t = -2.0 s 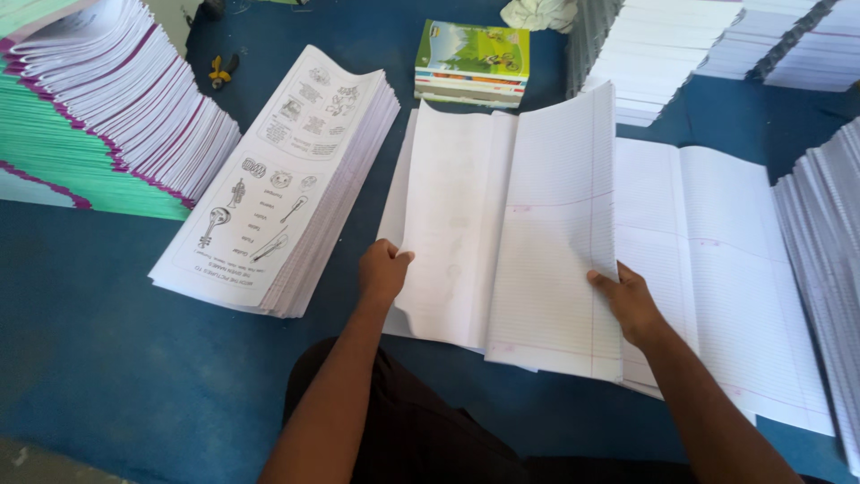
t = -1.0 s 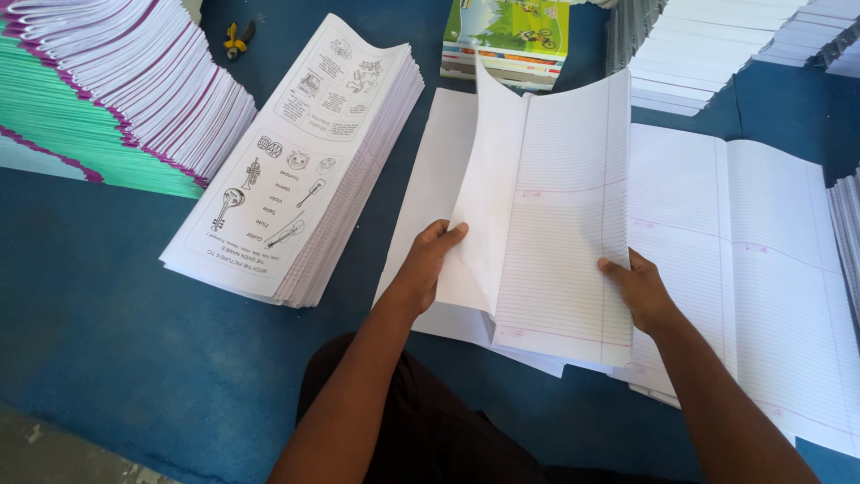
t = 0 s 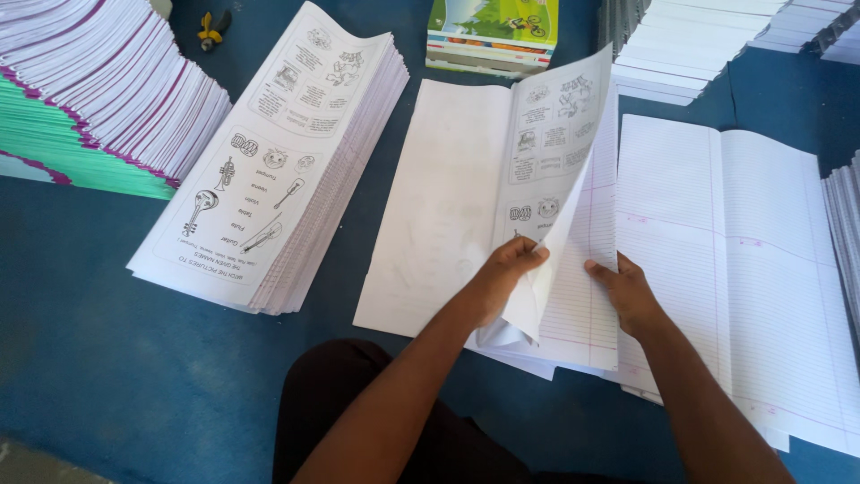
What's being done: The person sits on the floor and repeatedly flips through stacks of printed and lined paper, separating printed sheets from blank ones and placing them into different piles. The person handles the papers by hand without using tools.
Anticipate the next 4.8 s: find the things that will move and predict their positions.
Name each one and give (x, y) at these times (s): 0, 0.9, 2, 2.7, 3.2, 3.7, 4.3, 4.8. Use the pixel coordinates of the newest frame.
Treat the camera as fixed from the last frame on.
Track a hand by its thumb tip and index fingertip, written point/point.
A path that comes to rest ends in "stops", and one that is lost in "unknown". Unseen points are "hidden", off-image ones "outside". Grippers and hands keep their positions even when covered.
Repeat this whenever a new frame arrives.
illustrated printed sheet with lined pages inside: (554, 215) (556, 222) (551, 220) (561, 218) (560, 222) (580, 175) (594, 134) (669, 126)
left hand: (546, 251)/(547, 260) (522, 254)/(527, 253) (500, 268)/(501, 273) (506, 271)/(509, 276) (511, 281)/(511, 283) (511, 223)/(512, 225) (534, 131)/(539, 121) (580, 133)/(590, 121)
right hand: (588, 262)/(589, 256) (585, 271)/(583, 264) (579, 266)/(579, 261) (603, 254)/(583, 262) (587, 270)/(588, 259) (611, 249)/(606, 230) (625, 240)/(624, 213) (721, 173)/(730, 140)

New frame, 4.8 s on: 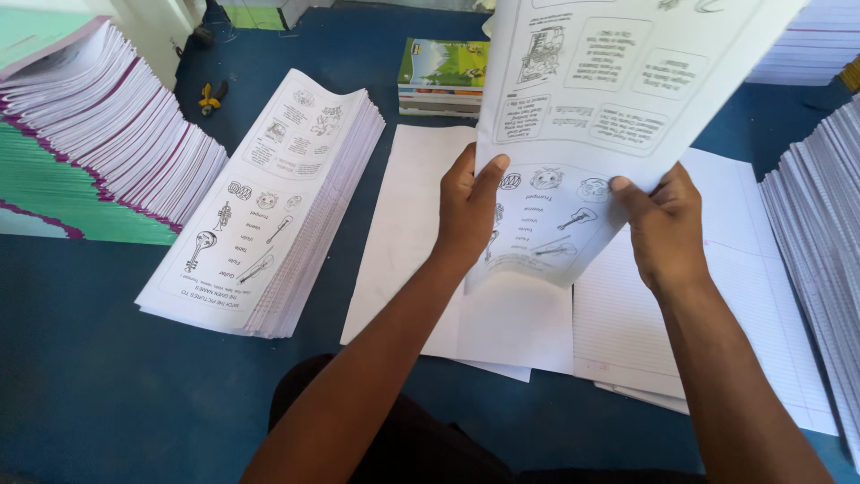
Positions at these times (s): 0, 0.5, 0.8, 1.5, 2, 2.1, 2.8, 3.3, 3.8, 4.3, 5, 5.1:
illustrated printed sheet with lined pages inside: (571, 148) (566, 163) (564, 166) (567, 168) (548, 168) (548, 168) (543, 166) (498, 130) (399, 126) (272, 156) (247, 196) (247, 196)
left hand: (504, 159)/(513, 149) (501, 192)/(503, 185) (478, 204)/(481, 201) (496, 217)/(506, 209) (469, 236)/(467, 232) (469, 244)/(470, 240) (470, 266)/(474, 266) (424, 231)/(432, 232) (328, 199)/(328, 205) (198, 213)/(205, 218) (192, 242)/(189, 251) (191, 243)/(193, 247)
right hand: (617, 180)/(621, 154) (607, 201)/(611, 179) (594, 214)/(595, 195) (593, 224)/(601, 207) (572, 235)/(575, 215) (570, 239)/(574, 219) (567, 266)/(573, 265) (529, 254)/(532, 258) (431, 238)/(428, 232) (295, 249)/(297, 246) (262, 270)/(273, 266) (260, 268)/(276, 264)

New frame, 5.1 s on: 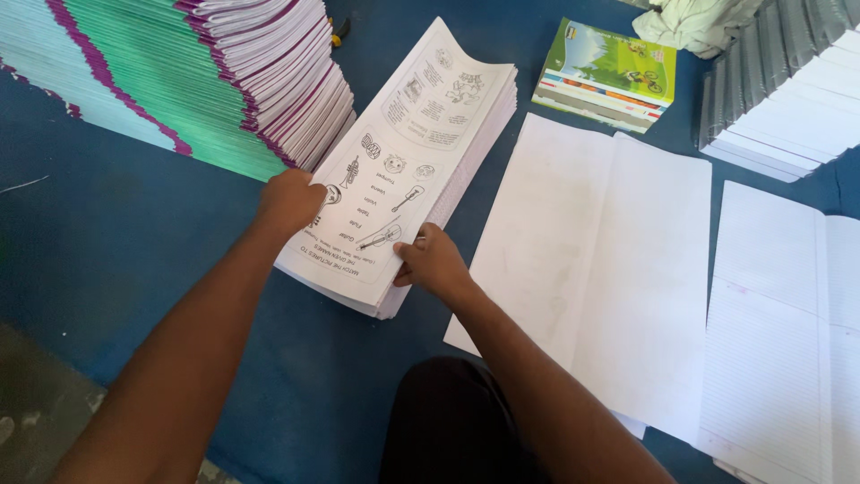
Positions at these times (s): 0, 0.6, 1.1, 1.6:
left hand: (319, 190)/(315, 194) (323, 204)/(311, 188) (321, 205)/(313, 184) (429, 199)/(430, 167)
right hand: (397, 243)/(407, 239) (393, 259)/(423, 228) (388, 257)/(436, 224) (520, 267)/(531, 248)

